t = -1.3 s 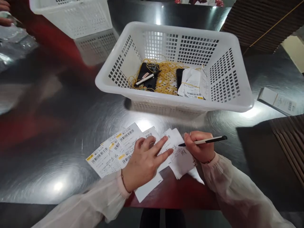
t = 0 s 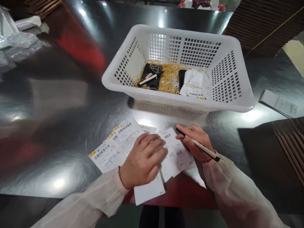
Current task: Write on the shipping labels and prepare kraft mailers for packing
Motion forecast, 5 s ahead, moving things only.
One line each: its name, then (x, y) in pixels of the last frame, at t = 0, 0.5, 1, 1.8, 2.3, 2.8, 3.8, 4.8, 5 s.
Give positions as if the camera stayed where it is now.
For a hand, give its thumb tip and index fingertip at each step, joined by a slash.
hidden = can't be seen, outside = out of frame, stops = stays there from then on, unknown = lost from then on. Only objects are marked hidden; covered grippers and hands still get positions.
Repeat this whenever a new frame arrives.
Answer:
white pen with black ends: (199, 144) (199, 142) (199, 142) (199, 142) (200, 142) (203, 141) (194, 155) (167, 145) (152, 150)
stack of shipping labels: (118, 147) (118, 147) (118, 147) (118, 147) (118, 147) (118, 147) (118, 147) (107, 154) (108, 159)
left hand: (156, 159)/(166, 152) (161, 159)/(173, 151) (161, 158)/(173, 151) (160, 159)/(173, 151) (159, 160)/(173, 151) (160, 159)/(173, 151) (161, 155)/(168, 151) (106, 151)/(119, 140) (111, 151)/(123, 136)
right hand: (184, 138)/(175, 127) (181, 134)/(188, 149) (182, 134)/(189, 149) (182, 135)/(190, 149) (184, 135)/(193, 149) (186, 133)/(194, 148) (177, 144)/(170, 133) (157, 136)/(147, 133) (147, 141)/(137, 138)

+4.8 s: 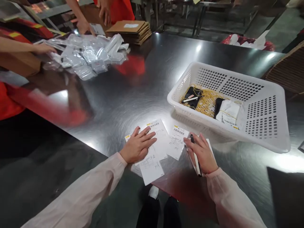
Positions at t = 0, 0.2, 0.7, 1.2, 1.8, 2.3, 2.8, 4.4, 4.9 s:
white pen with black ends: (196, 157) (182, 157) (186, 152) (196, 154) (218, 170) (211, 153) (211, 154) outside outside
stack of shipping labels: (152, 147) (153, 151) (142, 150) (143, 144) (150, 146) (163, 147) (163, 147) (179, 147) (179, 147)
left hand: (148, 145)/(158, 140) (151, 146)/(162, 138) (143, 145)/(145, 130) (137, 142)/(141, 130) (156, 166)/(159, 154) (153, 137)/(144, 129) (151, 137)/(146, 129) (256, 127)/(243, 124) (243, 181)/(236, 185)
right hand: (188, 147)/(181, 142) (179, 148)/(172, 143) (181, 144)/(176, 138) (190, 146)/(186, 140) (210, 160)/(215, 149) (204, 147)/(212, 138) (205, 148)/(211, 140) outside outside

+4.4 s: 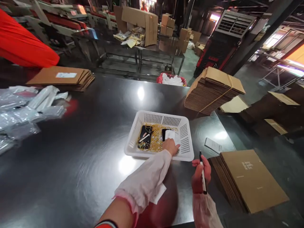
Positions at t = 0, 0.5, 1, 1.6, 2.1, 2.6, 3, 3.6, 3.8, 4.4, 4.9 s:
white pen with black ends: (202, 174) (217, 190) (192, 182) (183, 175) (183, 175) (183, 174) (183, 174) (187, 177) (185, 174) stops
single white shipping label: hidden (180, 177) (172, 181) stops
left hand: (178, 146)/(174, 145) (179, 182)/(177, 187) (169, 184)/(172, 180) stops
right hand: (199, 164)/(199, 156) (210, 180)/(204, 176) (184, 176)/(180, 178) (173, 170)/(178, 178) (173, 170)/(179, 178) stops

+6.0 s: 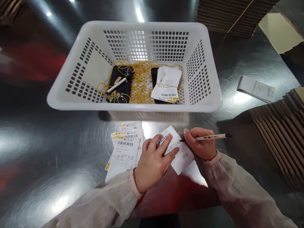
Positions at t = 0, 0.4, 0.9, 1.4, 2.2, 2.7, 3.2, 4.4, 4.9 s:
white pen with black ends: (207, 137) (207, 138) (205, 136) (184, 164) (177, 153) (177, 165) hidden (109, 49) (109, 49)
stack of shipping labels: (124, 150) (124, 150) (124, 150) (124, 150) (154, 153) (153, 141) (164, 148) (164, 158) (165, 157)
single white shipping label: (177, 150) (177, 150) (177, 150) (174, 140) hidden hidden hidden hidden hidden
left hand: (172, 155)/(178, 148) (172, 155)/(178, 149) (172, 155)/(178, 148) (167, 155)/(177, 148) (151, 138)/(147, 124) (170, 136)/(166, 131) (158, 147)/(141, 130) (161, 148)/(157, 141) (164, 151)/(161, 145)
right hand: (186, 130)/(198, 144) (186, 130)/(198, 144) (187, 130)/(199, 142) (178, 149)/(180, 139) (175, 142)/(171, 134) (174, 153)/(169, 141) (174, 153)/(174, 131) (163, 106)/(161, 91) (168, 161)/(173, 139)

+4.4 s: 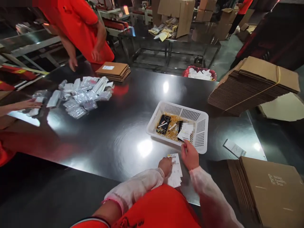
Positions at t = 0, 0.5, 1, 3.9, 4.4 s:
stack of shipping labels: (174, 170) (174, 170) (167, 167) (173, 149) (172, 167)
left hand: (173, 165)/(171, 161) (174, 167)/(173, 163) (165, 171)/(164, 155) (170, 144)/(170, 139) (172, 160)/(172, 159)
right hand: (181, 147)/(181, 140) (174, 175)/(179, 162) (173, 169)/(172, 167) (180, 140)/(172, 139) (172, 166)/(168, 151)

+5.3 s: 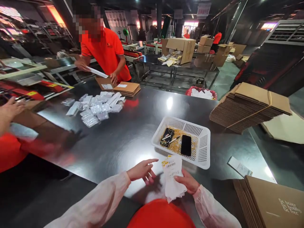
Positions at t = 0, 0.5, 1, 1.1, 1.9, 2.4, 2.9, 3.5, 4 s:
white pen with black ends: (166, 137) (166, 137) (166, 137) (166, 137) (166, 137) (166, 137) (166, 137) (172, 130) (143, 143)
stack of shipping labels: (173, 178) (168, 172) (145, 171) (145, 170) (145, 166) (145, 171) (142, 176) (136, 152) (131, 152)
single white shipping label: hidden hidden hidden hidden (160, 144) (146, 166) (142, 173) (135, 151) (130, 151)
left hand: (156, 167)/(157, 160) (165, 164)/(165, 160) (143, 167)/(144, 167) (142, 167)/(143, 167) (141, 159)/(142, 158) (143, 163)/(141, 162) (141, 166)/(142, 165) (134, 148)/(132, 147) (129, 149)/(127, 147)
right hand: (175, 178)/(170, 169) (168, 172)/(168, 165) (158, 124)/(159, 128) (160, 127)/(161, 130) (164, 142)/(166, 143) (150, 166)/(153, 165) (146, 170)/(148, 164) (169, 129)/(170, 130) (132, 141)/(134, 144)

